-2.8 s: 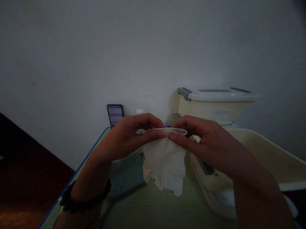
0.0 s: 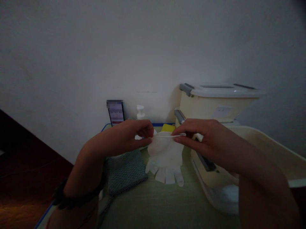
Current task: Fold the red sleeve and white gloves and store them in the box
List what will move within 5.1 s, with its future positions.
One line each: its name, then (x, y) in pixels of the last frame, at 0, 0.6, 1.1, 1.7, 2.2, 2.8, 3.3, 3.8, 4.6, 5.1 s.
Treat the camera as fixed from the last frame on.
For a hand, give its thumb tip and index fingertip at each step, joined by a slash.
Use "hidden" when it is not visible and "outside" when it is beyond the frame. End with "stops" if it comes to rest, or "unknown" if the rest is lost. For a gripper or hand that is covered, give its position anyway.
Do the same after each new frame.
white latex glove: (165, 157) (166, 158) (164, 159) (164, 160) (164, 156) (158, 149) (159, 152) (160, 144) (163, 148) (163, 154)
left hand: (152, 141)/(152, 140) (152, 146)/(149, 143) (155, 145)/(144, 142) (154, 147)/(141, 144) (155, 140)/(149, 133) (153, 125)/(150, 125) (156, 129)/(157, 127) (158, 117)/(152, 114) (164, 127)/(161, 124) (163, 136)/(166, 128)
right hand: (175, 138)/(171, 141) (178, 139)/(177, 141) (176, 148)/(179, 147) (180, 148)/(185, 152) (179, 140)/(180, 140) (178, 135)/(171, 131) (178, 133)/(172, 136) (180, 127)/(175, 124) (178, 121)/(178, 119) (171, 130)/(165, 130)

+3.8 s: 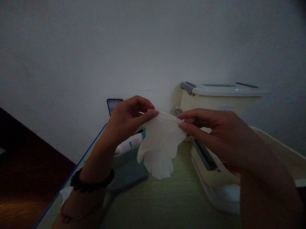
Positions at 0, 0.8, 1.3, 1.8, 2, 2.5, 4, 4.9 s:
white latex glove: (161, 142) (164, 146) (164, 153) (162, 153) (163, 153) (165, 152) (163, 154) (163, 155)
left hand: (159, 115)/(152, 112) (165, 125)/(162, 122) (164, 134)/(167, 126) (163, 130)/(162, 129) (164, 134)/(161, 131) (165, 130)/(161, 131) (165, 127)/(163, 125) (164, 131)/(161, 132)
right hand: (181, 125)/(176, 122) (179, 119)/(179, 117) (172, 128)/(166, 128) (169, 132)/(167, 128) (171, 132)/(171, 132) (174, 129)/(173, 130) (172, 134)/(162, 129) (172, 131)/(171, 130)

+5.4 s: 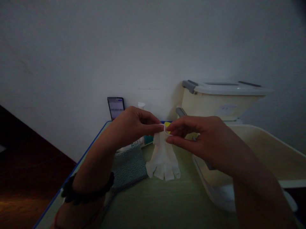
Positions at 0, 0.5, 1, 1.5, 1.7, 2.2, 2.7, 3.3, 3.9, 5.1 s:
white latex glove: (163, 155) (163, 154) (163, 154) (164, 153) (163, 153) (164, 148) (166, 155) (173, 143) (184, 124) (207, 115)
left hand: (165, 128)/(162, 131) (163, 127)/(162, 131) (163, 127)/(162, 128) (162, 124)/(166, 122) (161, 123)/(165, 120) (164, 129)/(167, 118) (174, 128)/(173, 123) (183, 130)/(183, 120) (185, 141)/(186, 129) (177, 160)/(182, 143)
right hand: (168, 139)/(166, 134) (174, 134)/(174, 138) (169, 139)/(171, 140) (168, 137)/(167, 138) (167, 140)/(166, 135) (173, 129)/(172, 130) (176, 132)/(173, 125) (179, 119)/(184, 115) (210, 97)/(223, 93) (237, 88)/(254, 82)

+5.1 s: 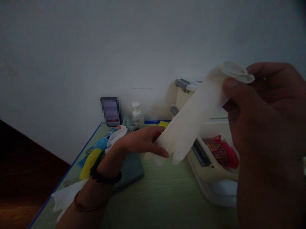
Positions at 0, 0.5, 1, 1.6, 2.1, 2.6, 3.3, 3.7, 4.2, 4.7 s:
white latex glove: (196, 113) (198, 113) (195, 114) (188, 114) (171, 130) (169, 130) (173, 124) (130, 136) (134, 140) (133, 136)
left hand: (170, 159)/(175, 142) (162, 152)/(161, 143) (159, 143)/(157, 143) (157, 147)/(165, 137) (182, 152)/(181, 135) (178, 145)/(177, 136) (154, 156)/(156, 150) (114, 158)/(121, 149) (119, 139)/(122, 141) (129, 131)/(140, 122)
right hand: (223, 85)/(237, 78) (225, 86)/(233, 75) (223, 88)/(229, 76) (211, 91)/(219, 83) (179, 105)/(183, 102) (184, 103)/(189, 99) (209, 89)/(224, 84) (157, 122)/(166, 109) (161, 131)/(161, 129) (141, 110)/(145, 107)

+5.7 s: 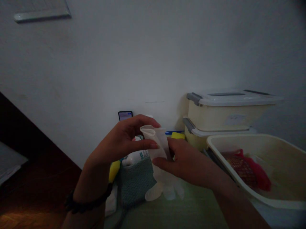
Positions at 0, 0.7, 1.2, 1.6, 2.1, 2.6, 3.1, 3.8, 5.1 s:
white latex glove: (162, 162) (156, 159) (172, 165) (166, 165) (150, 156) (149, 152) (143, 154) (155, 149) (153, 148)
left hand: (156, 147)/(159, 129) (143, 135)/(141, 131) (146, 142)/(154, 141) (148, 138)/(153, 138) (146, 135)/(151, 133) (139, 140)/(137, 133) (134, 144)/(129, 137) (140, 129)/(133, 124) (137, 121)/(128, 116)
right hand: (156, 161)/(153, 156) (168, 165)/(167, 164) (183, 166)/(177, 167) (179, 169)/(172, 165) (164, 166)/(157, 148) (157, 169)/(157, 171) (156, 168)/(156, 170) (166, 157)/(168, 161) (169, 160)/(165, 159)

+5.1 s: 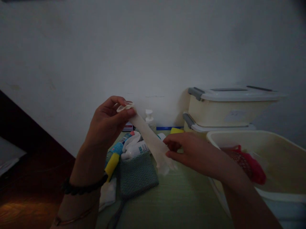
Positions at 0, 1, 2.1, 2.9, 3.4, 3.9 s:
white latex glove: (153, 141) (144, 139) (162, 148) (181, 132) (202, 134) (201, 136)
left hand: (137, 113)/(127, 107) (142, 112)/(134, 106) (168, 125)/(163, 119) (183, 149)/(181, 138) (178, 157)/(183, 159) (170, 169)/(185, 174)
right hand: (168, 153)/(164, 153) (165, 159)/(156, 142) (172, 126)/(171, 117) (201, 104)/(200, 103) (246, 88)/(254, 87) (248, 87)/(257, 86)

